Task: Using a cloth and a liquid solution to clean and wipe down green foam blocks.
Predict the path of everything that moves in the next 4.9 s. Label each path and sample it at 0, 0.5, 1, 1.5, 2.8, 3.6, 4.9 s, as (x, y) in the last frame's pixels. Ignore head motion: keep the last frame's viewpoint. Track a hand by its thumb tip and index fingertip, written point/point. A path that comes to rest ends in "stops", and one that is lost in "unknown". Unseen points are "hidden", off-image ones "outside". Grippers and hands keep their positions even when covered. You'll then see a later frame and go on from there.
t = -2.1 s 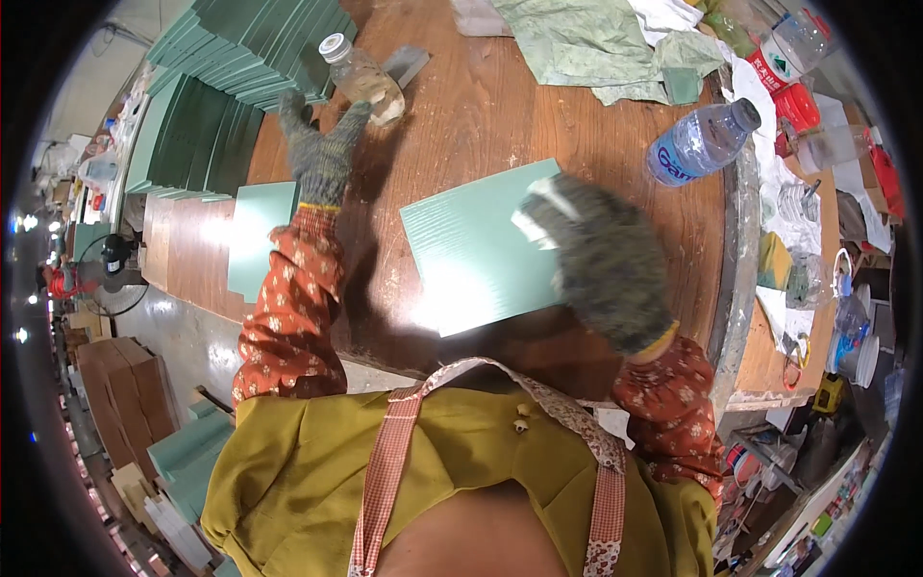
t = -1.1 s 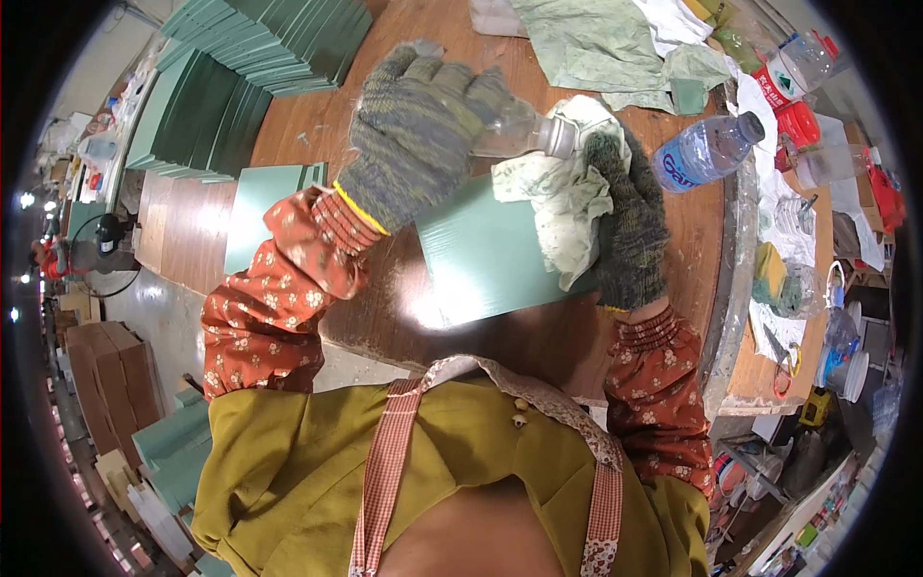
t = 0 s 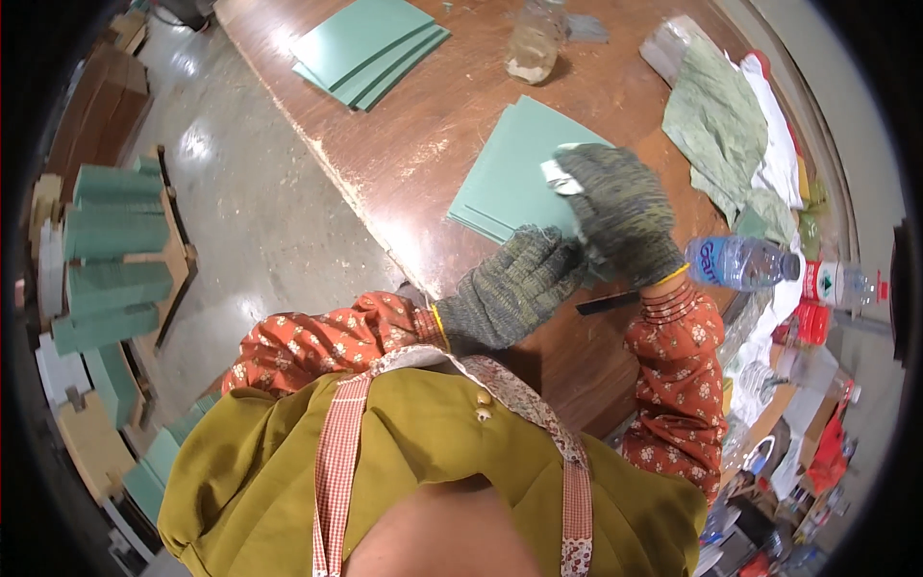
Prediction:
white wiping cloth: (561, 175) (472, 176) (624, 145) (615, 267) (639, 236) (590, 192) (636, 255)
clear solution bottle with white cap: (535, 42) (535, 42) (535, 42) (535, 42) (535, 42) (506, 96) (616, 91)
green foam block: (531, 176) (549, 170) (559, 196) (535, 225) (523, 235) stops
small stack of green foam blocks: (498, 195) (498, 195) (498, 195) (533, 228) (518, 237) stops
left hand: (545, 300)/(573, 272) (571, 289)/(594, 261) (532, 304)/(537, 279) (501, 226)/(472, 197) (511, 68)/(481, 22) (488, 88)/(529, 72) (580, 98)/(597, 83)
right hand: (579, 190)/(563, 164) (490, 176)/(464, 157) (627, 137)/(622, 122) (618, 224)/(608, 218) (664, 243)/(664, 227) (590, 200)/(614, 178) (634, 250)/(659, 227)

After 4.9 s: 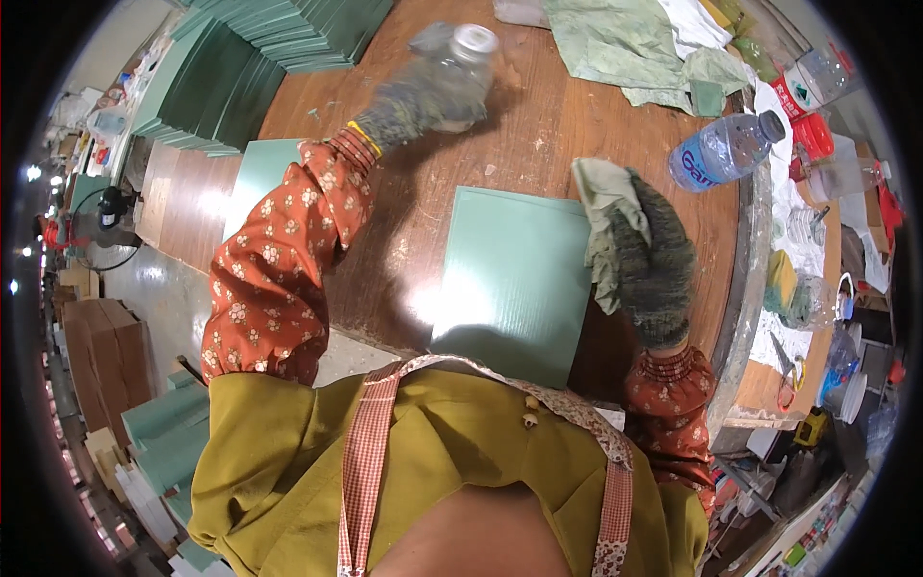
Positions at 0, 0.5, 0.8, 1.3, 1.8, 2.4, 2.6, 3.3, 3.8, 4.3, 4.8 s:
white wiping cloth: (607, 216) (500, 224) (430, 222) (449, 238) (430, 218) (426, 212) (568, 168) (584, 185) (461, 197) (569, 160) (616, 243)
clear solution bottle with white cap: (463, 76) (388, 82) stops
green foam block: (515, 286) (480, 294) (499, 306) (485, 304) (491, 312) (487, 317) (500, 291) (497, 295) (443, 291) (462, 279) (496, 279)
left hand: (442, 105)/(445, 75) (465, 289)/(425, 224) (471, 301)/(432, 236) (469, 300)/(431, 234) (468, 309)/(426, 248) (462, 295)/(424, 241) (471, 287)/(435, 232) (458, 353)/(417, 298) (404, 288)/(402, 281) (399, 288)/(400, 277) (453, 217)/(428, 195)
right hand: (601, 213)/(608, 170) (535, 249)/(505, 206) (459, 239)/(438, 214) (483, 262)/(462, 222) (468, 257)/(459, 223) (488, 239)/(454, 201) (593, 224)/(579, 170) (610, 243)/(606, 195) (491, 242)/(469, 204) (584, 175)/(572, 145) (632, 303)/(620, 259)

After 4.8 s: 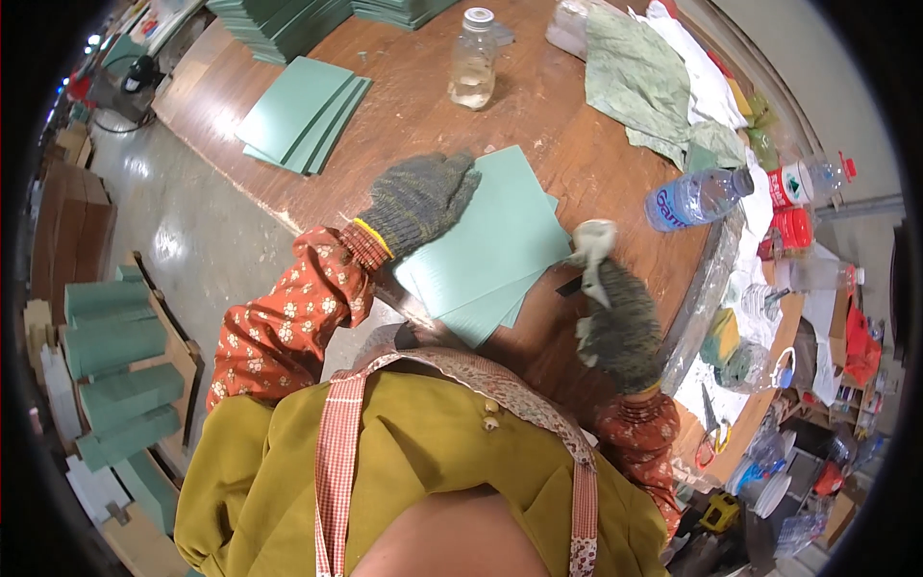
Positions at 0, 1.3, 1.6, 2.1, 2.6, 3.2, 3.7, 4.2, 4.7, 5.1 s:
white wiping cloth: (591, 252) (530, 176) (529, 178) (401, 170) (456, 120) (524, 153) (537, 174) (536, 139) (511, 138) (411, 249)
clear solution bottle with white cap: (473, 62) (473, 62) (473, 62) (473, 62) (473, 62) (470, 58) (498, 111) (476, 87) (442, 81) (442, 81)
green foam block: (487, 235) (434, 244) (438, 251) (452, 259) (467, 261) (484, 251) (484, 251) (484, 251) (484, 251) (468, 262)
left hand: (472, 179)/(459, 158) (390, 271)/(373, 229) (401, 264)/(358, 229) (453, 267)/(406, 233) (451, 277)/(412, 226) (483, 85)/(457, 28) (468, 103)/(500, 69) (497, 114)/(481, 72) (472, 259)/(477, 248) (526, 306)/(531, 292)
right hand: (588, 309)/(590, 265) (563, 225)/(542, 193) (571, 236)/(547, 190) (440, 193)/(412, 169) (492, 146)/(467, 119) (543, 149)/(536, 130) (536, 147)/(524, 128) (532, 157)/(550, 127) (525, 185)/(515, 165) (466, 250)/(431, 245)

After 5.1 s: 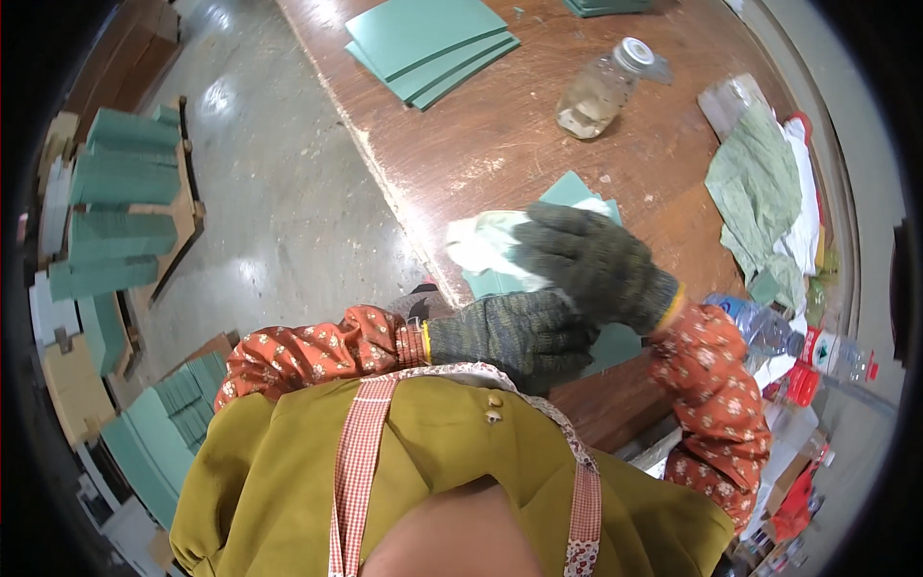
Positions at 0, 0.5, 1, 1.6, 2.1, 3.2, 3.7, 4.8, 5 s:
white wiping cloth: (493, 242) (520, 211) (502, 210) (490, 247) (547, 199) (686, 202) (764, 326) (708, 339) (573, 179)
green foam block: (548, 291) (552, 280) (545, 275) (559, 274) (541, 268) (634, 254) (617, 243) (552, 235) (559, 237)
left hand: (569, 350)/(578, 338) (559, 359)/(590, 355) (562, 360)/(583, 354) (565, 367)/(597, 355) (549, 351)/(580, 332) (578, 235)/(608, 208) (566, 225)/(608, 185) (480, 184)/(502, 144) (487, 212)/(500, 195)
right hand: (545, 272)/(517, 251) (562, 241)/(537, 222) (566, 230)/(538, 204) (537, 282)/(507, 256) (578, 237)/(579, 200) (618, 286)/(681, 251) (691, 352)/(729, 341) (686, 363)/(703, 346) (558, 269)/(587, 228)

